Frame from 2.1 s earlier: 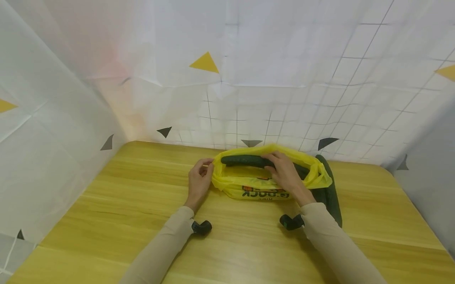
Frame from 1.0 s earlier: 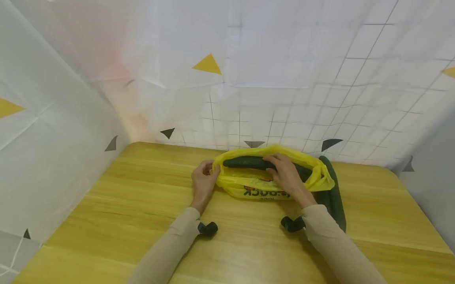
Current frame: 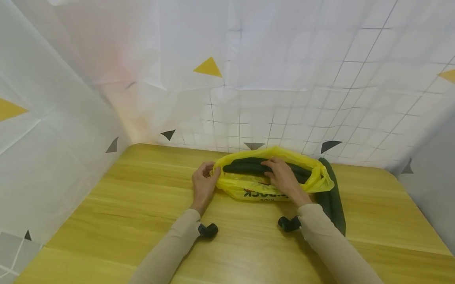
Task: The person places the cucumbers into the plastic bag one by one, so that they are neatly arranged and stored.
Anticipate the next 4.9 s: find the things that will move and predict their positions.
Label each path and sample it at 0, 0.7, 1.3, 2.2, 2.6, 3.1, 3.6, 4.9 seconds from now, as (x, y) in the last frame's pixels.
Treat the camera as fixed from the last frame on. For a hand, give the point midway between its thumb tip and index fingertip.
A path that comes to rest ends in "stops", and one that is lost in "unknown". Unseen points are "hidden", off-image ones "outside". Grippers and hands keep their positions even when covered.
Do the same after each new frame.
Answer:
right hand: (267, 169) (267, 171) (280, 175) (296, 203) (304, 199) (341, 186) (350, 190) (341, 194)

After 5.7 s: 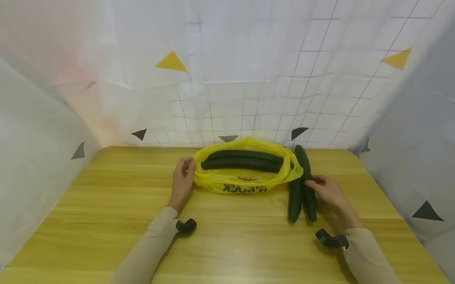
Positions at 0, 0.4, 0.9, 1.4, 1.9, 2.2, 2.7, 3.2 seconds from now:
dark green cucumber: (308, 182) (309, 180) (318, 166) (322, 159) (320, 149) (315, 142) (311, 138) (308, 130)
right hand: (313, 178) (315, 176) (326, 165) (328, 160) (325, 152) (320, 147) (317, 146) (312, 140)

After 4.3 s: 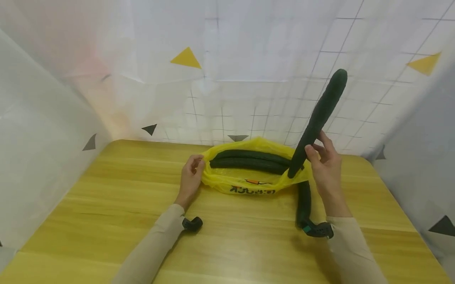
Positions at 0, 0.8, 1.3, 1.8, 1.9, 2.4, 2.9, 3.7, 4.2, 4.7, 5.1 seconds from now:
dark green cucumber: (317, 122) (324, 122) (298, 131) (285, 135) (281, 137) (273, 141) (264, 147) (258, 153) (255, 156) (251, 160) (249, 164)
right hand: (315, 138) (315, 137) (298, 144) (292, 148) (290, 149) (285, 153) (280, 156) (275, 160) (273, 162) (269, 166) (265, 170)

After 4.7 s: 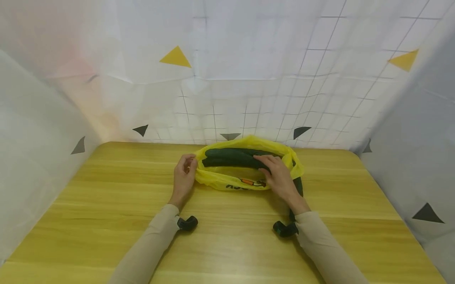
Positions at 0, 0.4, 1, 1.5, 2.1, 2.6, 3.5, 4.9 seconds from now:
dark green cucumber: (244, 158) (242, 162) (242, 170) stops
right hand: (262, 163) (259, 167) (256, 171) (256, 173) (258, 175) (295, 161) (308, 173) (301, 181)

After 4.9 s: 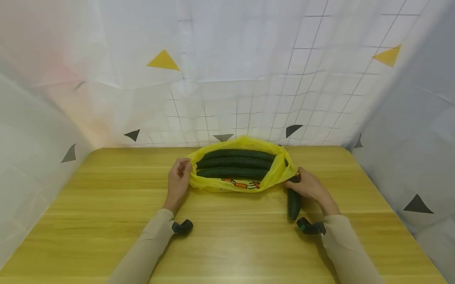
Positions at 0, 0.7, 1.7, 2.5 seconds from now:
dark green cucumber: (294, 183) (312, 159) (313, 141) (298, 125)
right hand: (294, 178) (314, 159) (314, 144) (293, 133)

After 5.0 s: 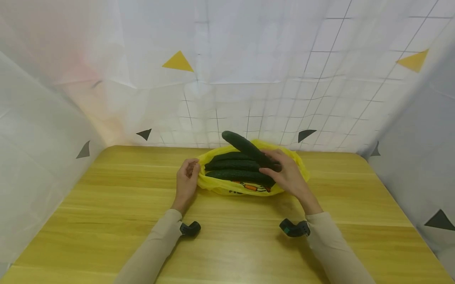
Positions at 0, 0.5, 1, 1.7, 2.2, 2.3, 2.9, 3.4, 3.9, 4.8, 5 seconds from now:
dark green cucumber: (255, 155) (249, 157) (245, 161) (241, 170) (241, 173) (241, 173) (241, 175) stops
right hand: (265, 161) (263, 164) (261, 168) (257, 173) (257, 176) (256, 176) (257, 178) stops

